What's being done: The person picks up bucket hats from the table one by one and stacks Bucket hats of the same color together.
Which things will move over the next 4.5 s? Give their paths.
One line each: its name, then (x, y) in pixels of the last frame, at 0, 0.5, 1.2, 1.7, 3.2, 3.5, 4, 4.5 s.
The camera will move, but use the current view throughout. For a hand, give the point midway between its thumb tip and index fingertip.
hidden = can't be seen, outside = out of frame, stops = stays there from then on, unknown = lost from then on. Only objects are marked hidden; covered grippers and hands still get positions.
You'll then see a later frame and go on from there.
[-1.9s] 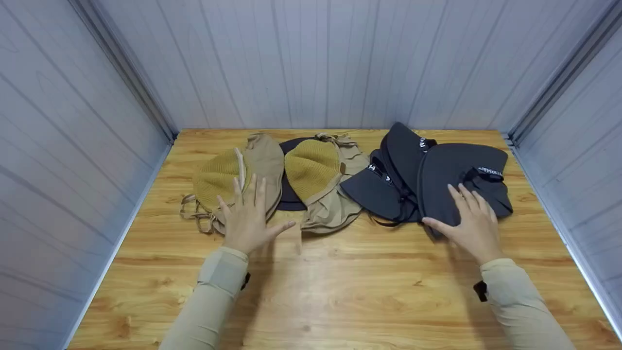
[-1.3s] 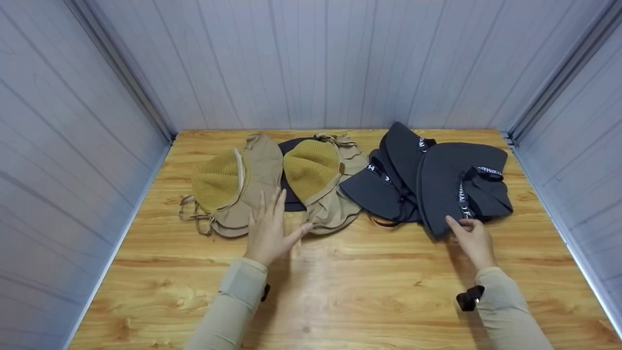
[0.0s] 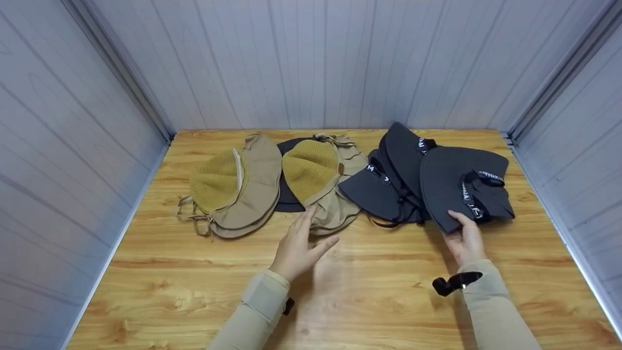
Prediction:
dark gray bucket hat with lettered band: (462, 187) (451, 186) (429, 189) (405, 193) (375, 207) (373, 207) (367, 206) (358, 203)
left hand: (323, 218) (333, 217) (343, 223) (349, 224) (334, 211) (328, 209) (322, 216) (317, 216)
right hand: (450, 207) (446, 199) (423, 201) (404, 213) (385, 233) (387, 231) (389, 230) (391, 224)

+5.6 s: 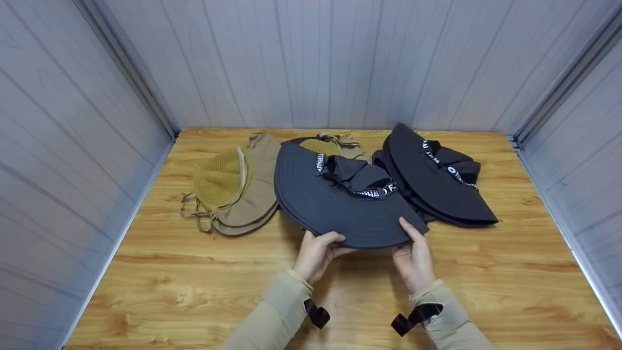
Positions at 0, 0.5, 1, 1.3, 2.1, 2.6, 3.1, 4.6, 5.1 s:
dark gray bucket hat with lettered band: (348, 197) (350, 200) (352, 201) (352, 203) (352, 207) (354, 210) (354, 211) (352, 215) (351, 221)
left hand: (340, 227) (353, 235) (350, 234) (344, 231) (328, 224) (315, 216) (310, 214) (304, 215) (286, 207)
right hand: (398, 215) (382, 217) (381, 220) (383, 222) (389, 223) (398, 224) (400, 220) (408, 210) (409, 214)

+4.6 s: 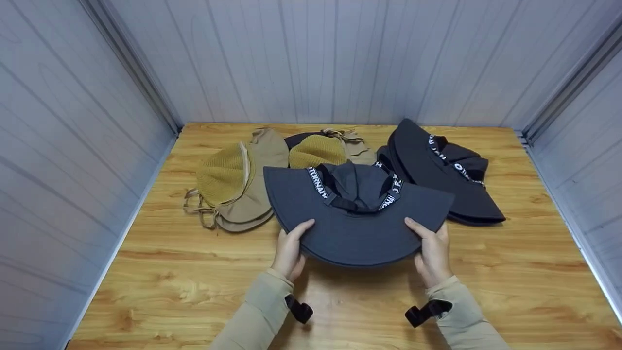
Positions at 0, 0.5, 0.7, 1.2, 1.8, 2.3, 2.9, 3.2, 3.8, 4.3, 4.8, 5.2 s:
dark gray bucket hat with lettered band: (356, 213) (354, 218) (353, 220) (345, 230) (325, 246) (313, 255) (299, 266) (297, 268) stops
left hand: (307, 212) (289, 204) (284, 202) (266, 205) (245, 211) (233, 218) (222, 229) (222, 232) (222, 235) (222, 236) (224, 237) (222, 230)
right hand: (413, 208) (414, 211) (413, 213) (414, 210) (400, 220) (378, 234) (370, 246) (368, 249) stops

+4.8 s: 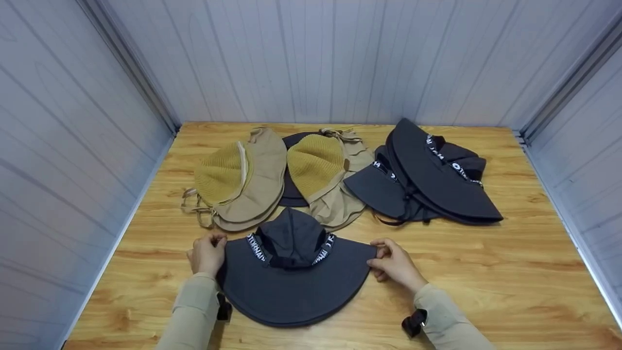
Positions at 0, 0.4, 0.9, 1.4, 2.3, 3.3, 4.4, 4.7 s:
tan bucket hat with mustard knit crown: (239, 180) (239, 180) (239, 180) (239, 179) (241, 176) (238, 177) (277, 174) (301, 181)
left hand: (221, 237) (219, 230) (207, 215) (220, 212) (226, 198) (221, 198) (249, 188) (267, 190)
right hand: (366, 252) (366, 251) (366, 251) (366, 251) (366, 251) (366, 251) (366, 238) (363, 223)

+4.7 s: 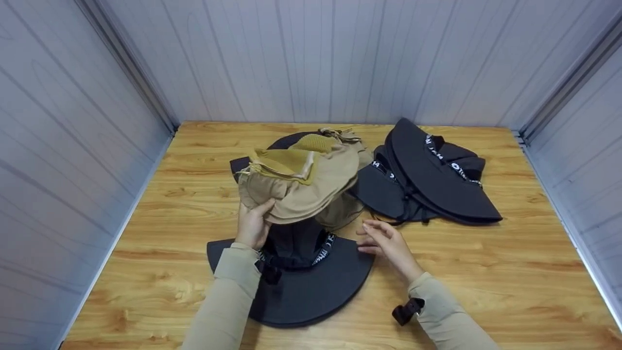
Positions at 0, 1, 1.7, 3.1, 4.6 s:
tan bucket hat with mustard knit crown: (300, 181) (337, 202) (343, 201) (350, 202) (363, 214)
left hand: (266, 190) (295, 203) (295, 204) (316, 217) (316, 216)
right hand: (362, 223) (384, 212) (388, 215) (386, 220) (420, 210)

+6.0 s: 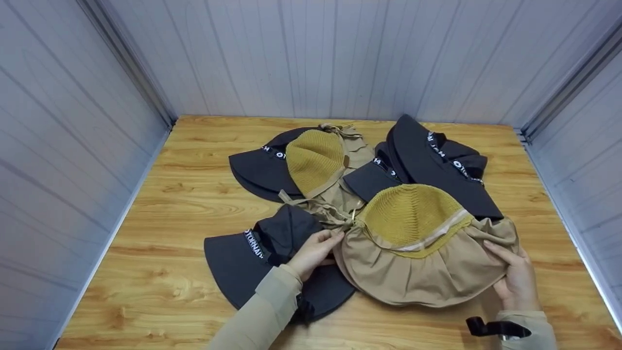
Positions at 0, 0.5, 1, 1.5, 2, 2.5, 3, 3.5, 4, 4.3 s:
tan bucket hat with mustard knit crown: (425, 247) (431, 255) (428, 259) (425, 262) stops
left hand: (343, 236) (348, 246) (343, 248) (345, 251) (345, 248) (345, 248) (345, 249) (344, 247) (338, 240) (322, 212)

